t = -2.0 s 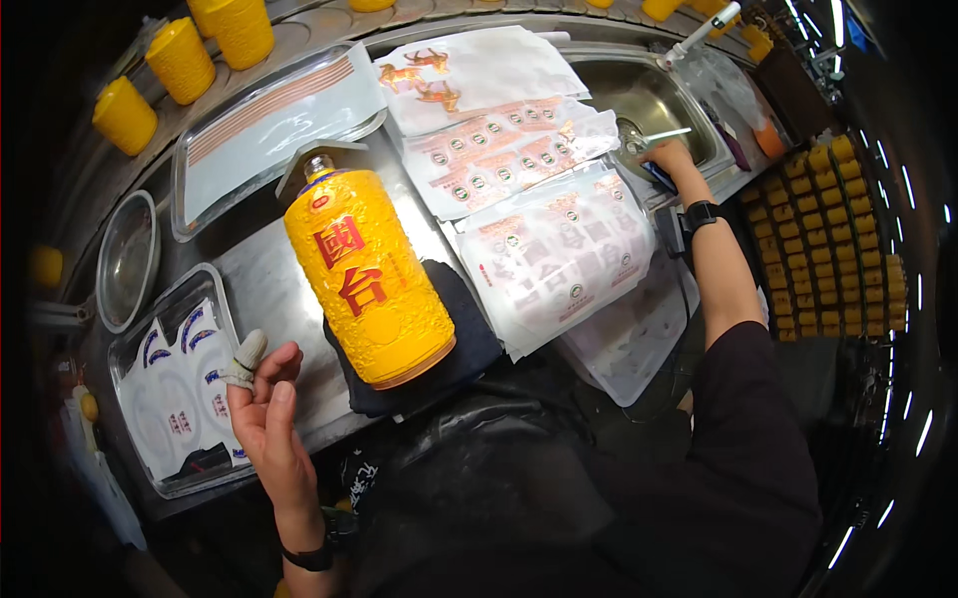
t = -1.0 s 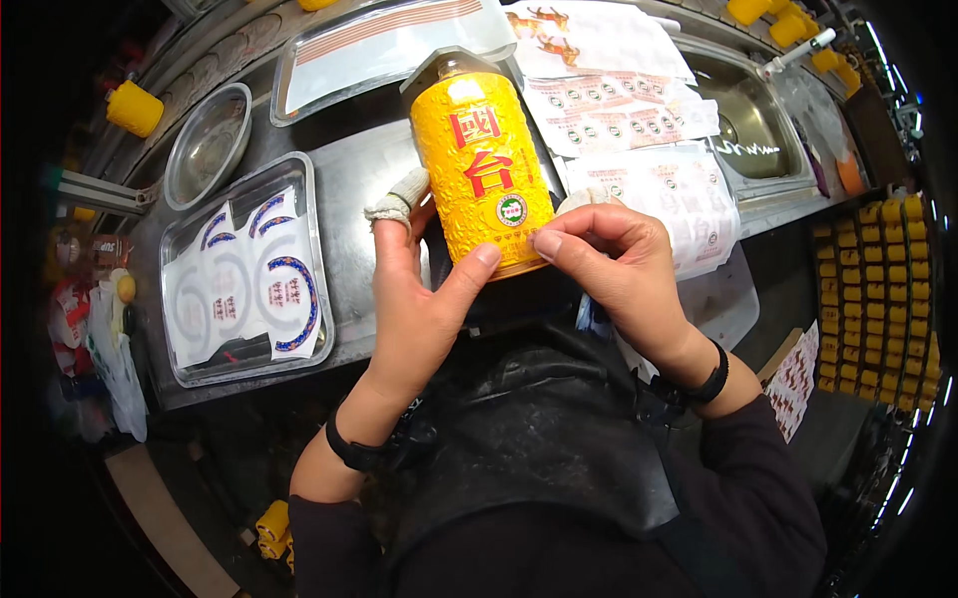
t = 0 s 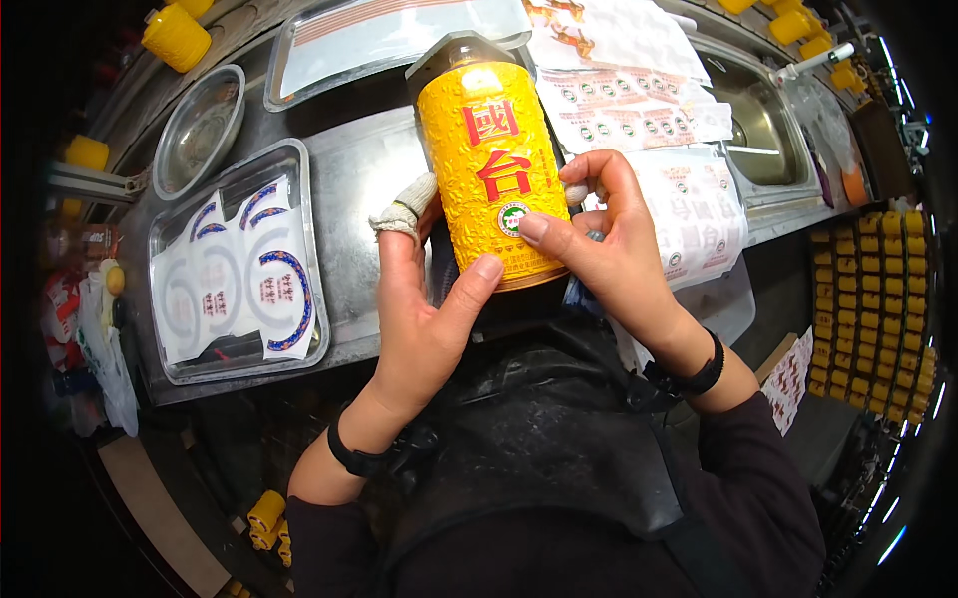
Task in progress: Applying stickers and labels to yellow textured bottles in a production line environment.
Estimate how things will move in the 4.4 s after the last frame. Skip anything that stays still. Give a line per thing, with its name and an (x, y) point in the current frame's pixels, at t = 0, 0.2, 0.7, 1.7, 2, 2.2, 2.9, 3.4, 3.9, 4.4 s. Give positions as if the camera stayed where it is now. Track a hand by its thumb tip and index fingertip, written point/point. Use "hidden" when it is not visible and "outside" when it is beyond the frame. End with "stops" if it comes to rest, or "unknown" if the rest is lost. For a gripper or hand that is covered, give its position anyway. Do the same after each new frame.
blue scraper card: (578, 287) (584, 290) (593, 306) (594, 306) (596, 310) stops
right hand: (528, 224)/(568, 175) (541, 215)/(572, 172) (544, 242)/(569, 179) (545, 245)/(570, 182) (550, 245)/(573, 181) (547, 246)/(571, 180) (547, 247)/(572, 181) (550, 243)/(572, 178) (557, 241)/(570, 181) (559, 244)/(561, 184)

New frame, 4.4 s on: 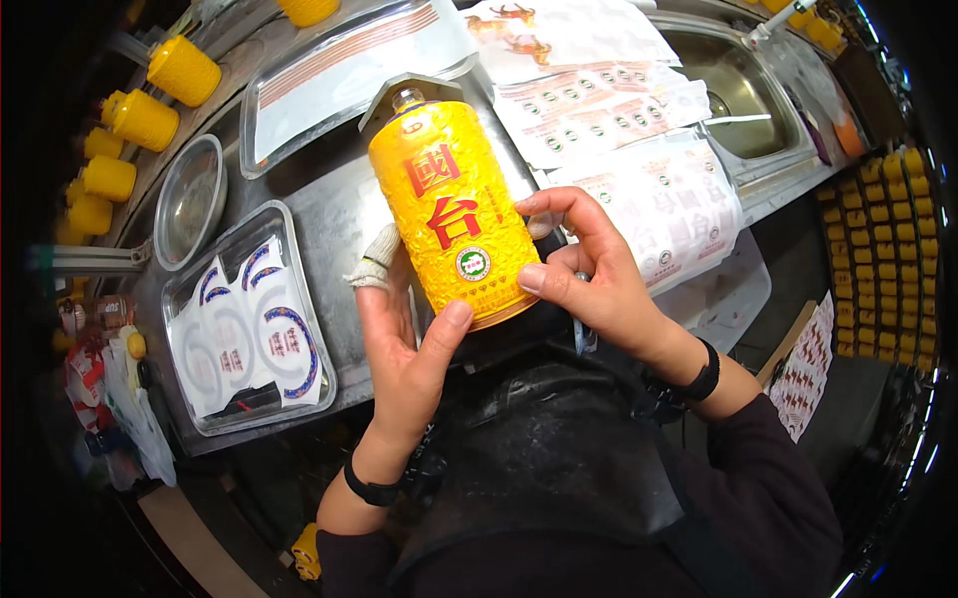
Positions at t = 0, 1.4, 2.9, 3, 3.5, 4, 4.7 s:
left hand: (465, 304)/(400, 226) (464, 300)/(408, 225) (461, 304)/(398, 227) (461, 303)/(397, 226) (459, 301)/(396, 226) (440, 297)/(402, 224) (452, 296)/(406, 224)
right hand: (528, 271)/(525, 208) (522, 278)/(535, 202) (543, 255)/(525, 202) (536, 263)/(526, 202) (526, 270)/(525, 207) stops

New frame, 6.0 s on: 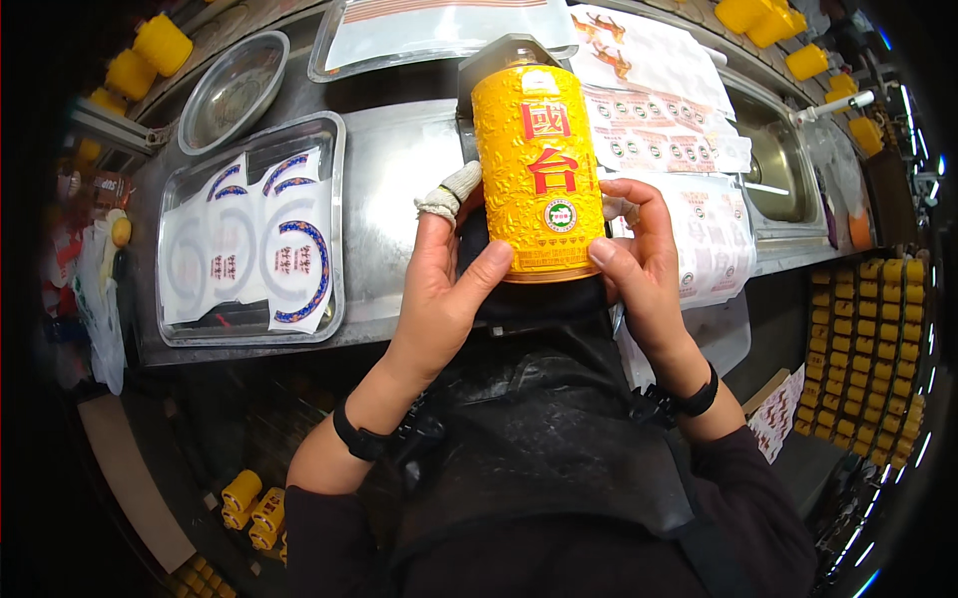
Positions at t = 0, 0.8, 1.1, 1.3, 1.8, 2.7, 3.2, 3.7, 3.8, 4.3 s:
blue scraper card: (615, 314) (626, 312) (620, 315) (616, 315) (613, 314) (605, 313) (594, 308) (611, 319) (613, 320) (620, 318)
clear decal with round green emblem: (560, 217) (550, 222) (535, 221) (529, 220) (527, 220) (539, 222) (541, 219) (543, 220) (547, 220) (552, 215)
left hand: (512, 244)/(483, 169) (525, 262)/(483, 171) (527, 258)/(478, 166) (527, 257)/(476, 168) (521, 254)/(469, 172) (540, 255)/(482, 167) (556, 247)/(487, 164) (545, 250)/(484, 166) (546, 249)/(489, 165) (523, 253)/(486, 169)
right hand: (591, 250)/(609, 186) (603, 243)/(612, 185) (601, 241)/(598, 189) (594, 242)/(597, 185) (583, 252)/(595, 188) (571, 252)/(597, 191) (562, 245)/(595, 193) (582, 244)/(602, 190) (583, 246)/(603, 191) (593, 246)/(605, 184)

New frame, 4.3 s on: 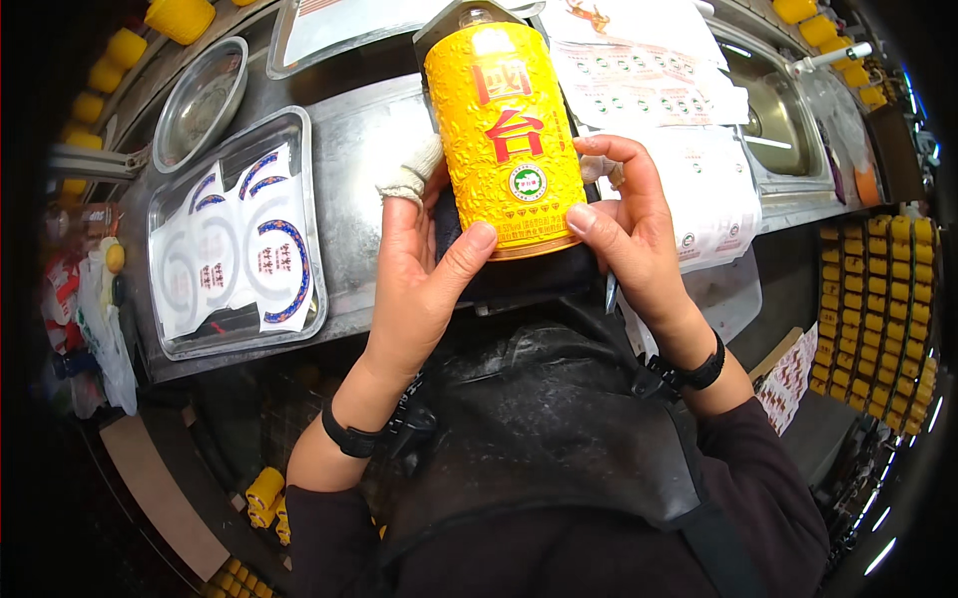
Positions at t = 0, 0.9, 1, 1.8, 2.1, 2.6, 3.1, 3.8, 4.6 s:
blue scraper card: (611, 290) (606, 284) (608, 283) (654, 167) (598, 115) (543, 210) (605, 239) (624, 273) (608, 284)
left hand: (494, 228)/(449, 142) (483, 224)/(439, 140) (484, 224)/(439, 140) (531, 241)/(449, 146) (540, 242)/(454, 142) (525, 246)/(455, 142) (493, 228)/(448, 146) (537, 296)/(536, 247) (489, 306)/(477, 265)
right hand: (573, 213)/(582, 143) (577, 207)/(576, 152) (576, 206)/(576, 152) (641, 176)/(660, 112) (591, 146)/(584, 101) (596, 246)/(583, 225) (604, 225)/(625, 197) (603, 210)/(598, 197) (576, 213)/(597, 187)

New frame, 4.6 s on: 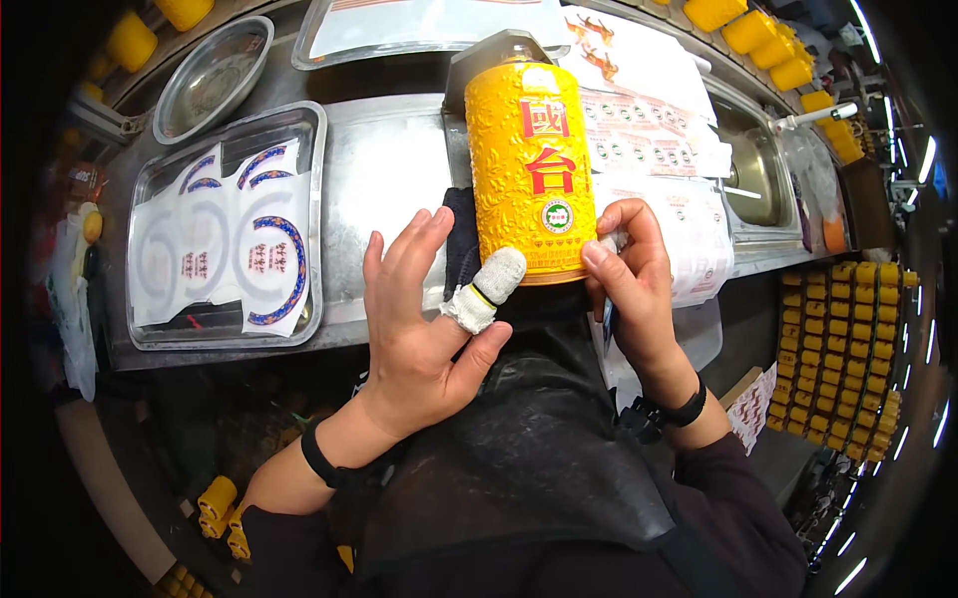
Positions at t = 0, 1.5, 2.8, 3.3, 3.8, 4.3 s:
yellow textured bottle with red characters: (531, 169) (534, 168) (541, 165) (568, 165) (311, 517) (440, 577)
left hand: (496, 327)/(488, 286) (504, 327)/(506, 267) (496, 53)/(473, 71) (523, 68)/(490, 67) (277, 563)/(259, 545) (434, 586)/(441, 594)
right hand: (586, 247)/(603, 226) (585, 253)/(605, 230) (627, 242)/(626, 210) (583, 266)/(603, 178) (417, 396)/(320, 374) (301, 390)/(257, 386)

